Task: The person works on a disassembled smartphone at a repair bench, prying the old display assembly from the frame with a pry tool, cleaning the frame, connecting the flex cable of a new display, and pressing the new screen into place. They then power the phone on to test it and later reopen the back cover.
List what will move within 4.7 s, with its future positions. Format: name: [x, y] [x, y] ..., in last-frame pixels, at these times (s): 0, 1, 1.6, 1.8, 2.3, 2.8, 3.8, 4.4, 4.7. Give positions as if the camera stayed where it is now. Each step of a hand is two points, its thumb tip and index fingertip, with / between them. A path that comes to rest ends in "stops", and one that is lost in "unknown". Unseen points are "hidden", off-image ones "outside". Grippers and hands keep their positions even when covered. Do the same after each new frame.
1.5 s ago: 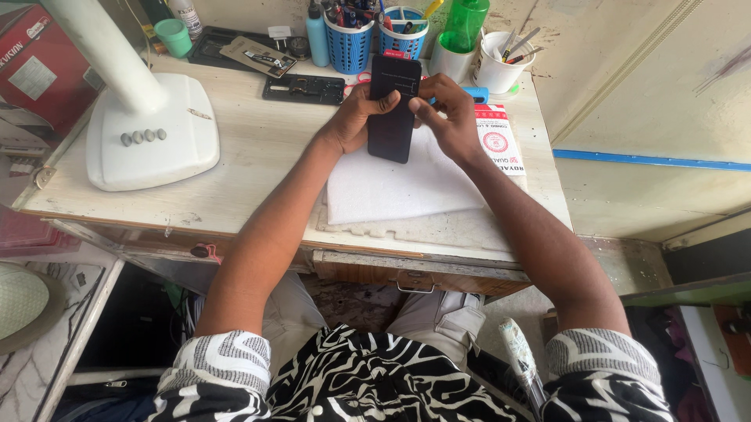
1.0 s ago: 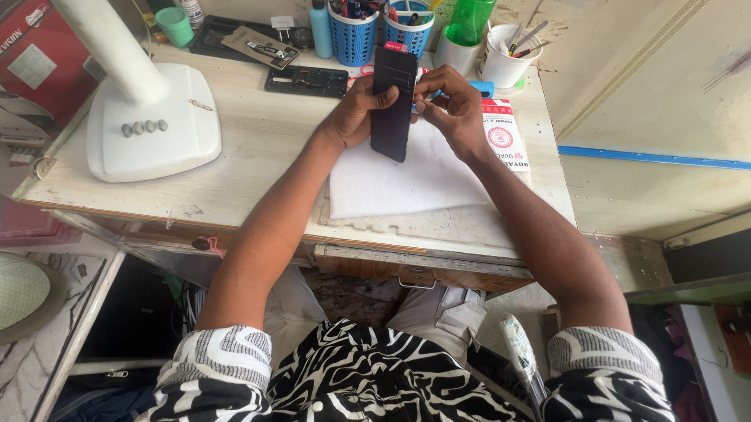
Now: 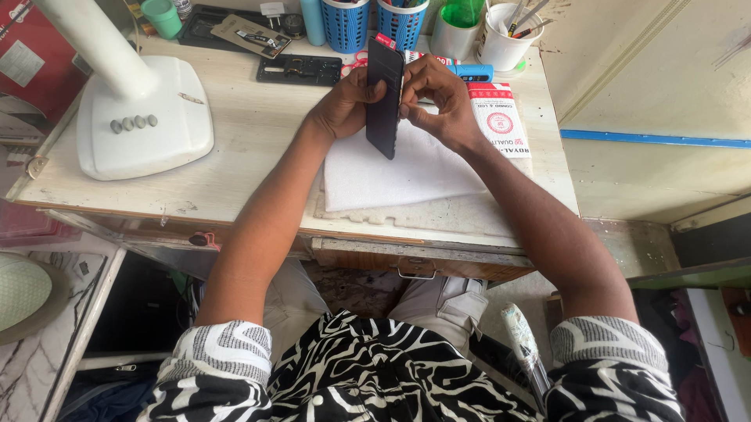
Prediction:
black smartphone with red screen tab: [384, 97] [387, 97] [388, 98] [387, 98] [388, 97] [392, 93] [398, 90] stops
right hand: [400, 111]/[407, 105] [402, 112]/[409, 105] [402, 112]/[410, 105] [402, 113]/[410, 104] [405, 111]/[411, 103] [410, 102]/[414, 96] [419, 93]/[421, 90] stops

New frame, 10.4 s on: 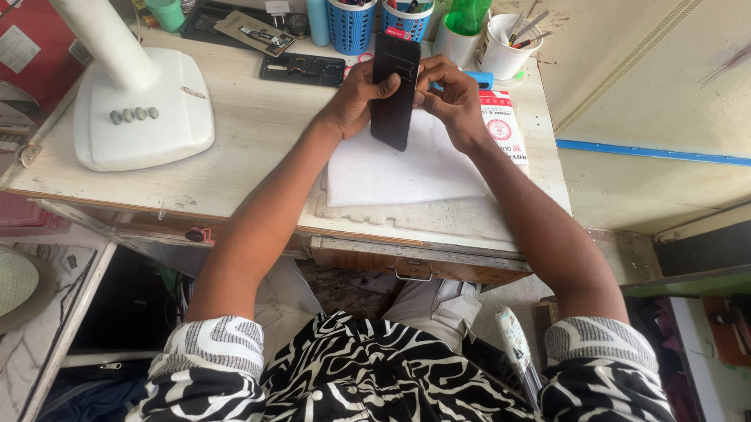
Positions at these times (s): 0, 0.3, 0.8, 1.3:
left hand: [397, 78]/[408, 70] [397, 63]/[409, 69] [374, 43]/[403, 52] [374, 43]/[399, 50]

